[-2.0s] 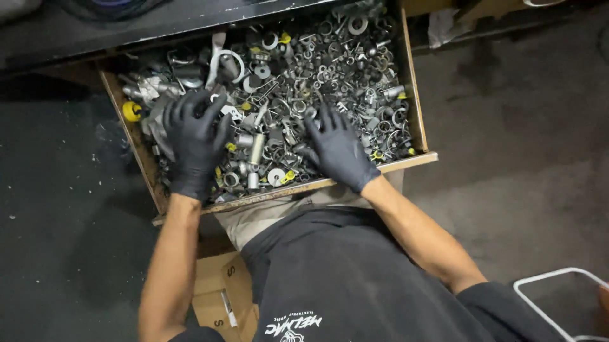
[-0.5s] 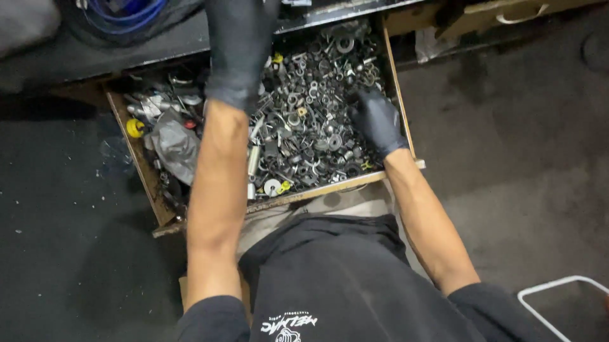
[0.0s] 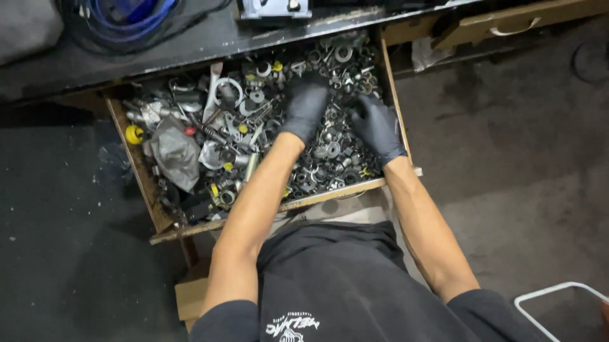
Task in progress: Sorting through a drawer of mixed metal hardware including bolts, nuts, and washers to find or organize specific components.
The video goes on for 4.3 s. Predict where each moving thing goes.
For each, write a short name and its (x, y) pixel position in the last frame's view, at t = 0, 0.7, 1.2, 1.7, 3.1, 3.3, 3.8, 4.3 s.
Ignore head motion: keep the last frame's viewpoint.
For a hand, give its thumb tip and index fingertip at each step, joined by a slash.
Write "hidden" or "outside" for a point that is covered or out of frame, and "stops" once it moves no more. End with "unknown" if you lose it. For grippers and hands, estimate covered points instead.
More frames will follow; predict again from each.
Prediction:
left hand: (321, 88)/(320, 92) (307, 96)/(311, 97) (321, 115)/(316, 88) (308, 81)/(306, 86) (322, 70)/(321, 72) (328, 72)/(326, 71) (331, 84)/(333, 72) (328, 67)/(330, 53)
right hand: (351, 113)/(353, 105) (331, 108)/(332, 97) (359, 74)/(356, 69) (429, 32)/(424, 16) (365, 89)/(365, 67) (362, 85)/(364, 66) (368, 111)/(365, 101) outside

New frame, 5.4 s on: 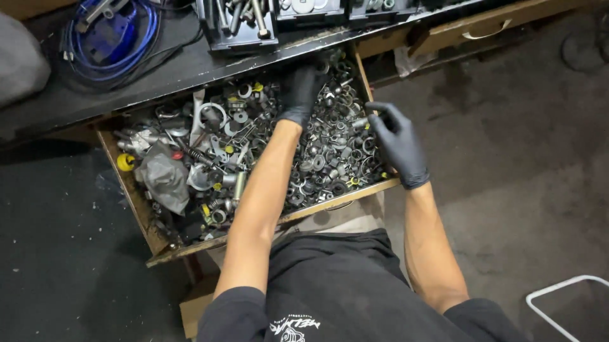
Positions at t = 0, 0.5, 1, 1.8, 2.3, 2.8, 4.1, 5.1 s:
large flat metal washer: (323, 66) hidden hidden (360, 90) (344, 107) hidden hidden hidden
left hand: (328, 69)/(317, 76) (337, 119)/(337, 107) (311, 125)/(314, 120) (356, 90)/(352, 86) (342, 113)/(343, 98) (317, 126)/(320, 105) (311, 92)/(314, 90) outside
right hand: (370, 116)/(364, 102) (341, 128)/(340, 107) unknown

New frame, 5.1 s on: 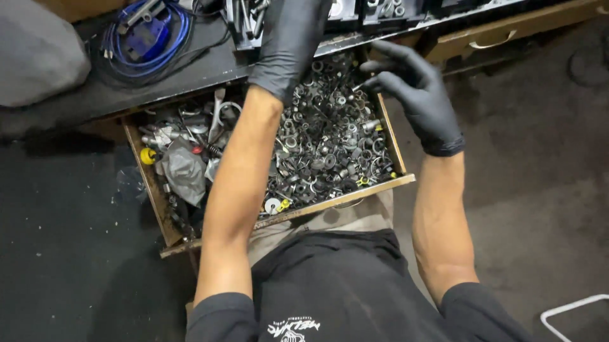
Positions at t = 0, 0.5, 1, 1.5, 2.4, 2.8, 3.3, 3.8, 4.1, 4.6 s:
large flange nut: hidden hidden hidden hidden outside (420, 59) hidden hidden hidden hidden
silver hex nut: hidden hidden hidden hidden (328, 102) (344, 103) (360, 100) hidden hidden hidden
left hand: (329, 1)/outside (312, 86)/(311, 88) (322, 83)/(323, 89) (322, 87)/(327, 88) (331, 108)/(317, 79) (342, 110)/(335, 86) (358, 105)/(341, 67) (295, 103)/(298, 88) (293, 100)/(301, 90) (298, 97)/(298, 94)
right hand: (378, 76)/(376, 43) (387, 98)/(382, 76) (341, 73)/(341, 73) (346, 67)/(348, 71) outside (414, 52)/(445, 52) (387, 70)/(381, 47) unknown

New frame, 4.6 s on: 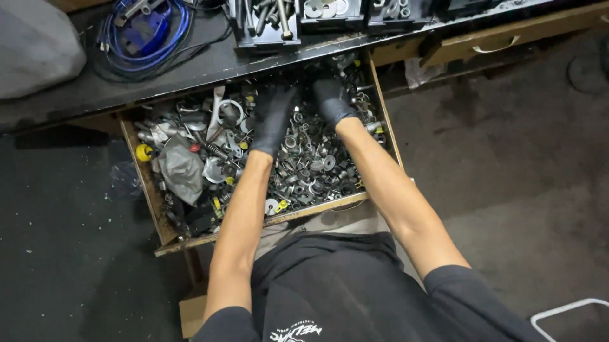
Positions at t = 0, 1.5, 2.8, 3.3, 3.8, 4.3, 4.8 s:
left hand: (294, 96)/(294, 92) (310, 141)/(300, 110) (314, 139)/(317, 131) (318, 128)/(322, 123) (315, 124)/(317, 115) (322, 107)/(321, 100) (328, 112)/(323, 103)
right hand: (319, 90)/(318, 92) outside (339, 117)/(343, 118) (329, 117)/(333, 112) unknown

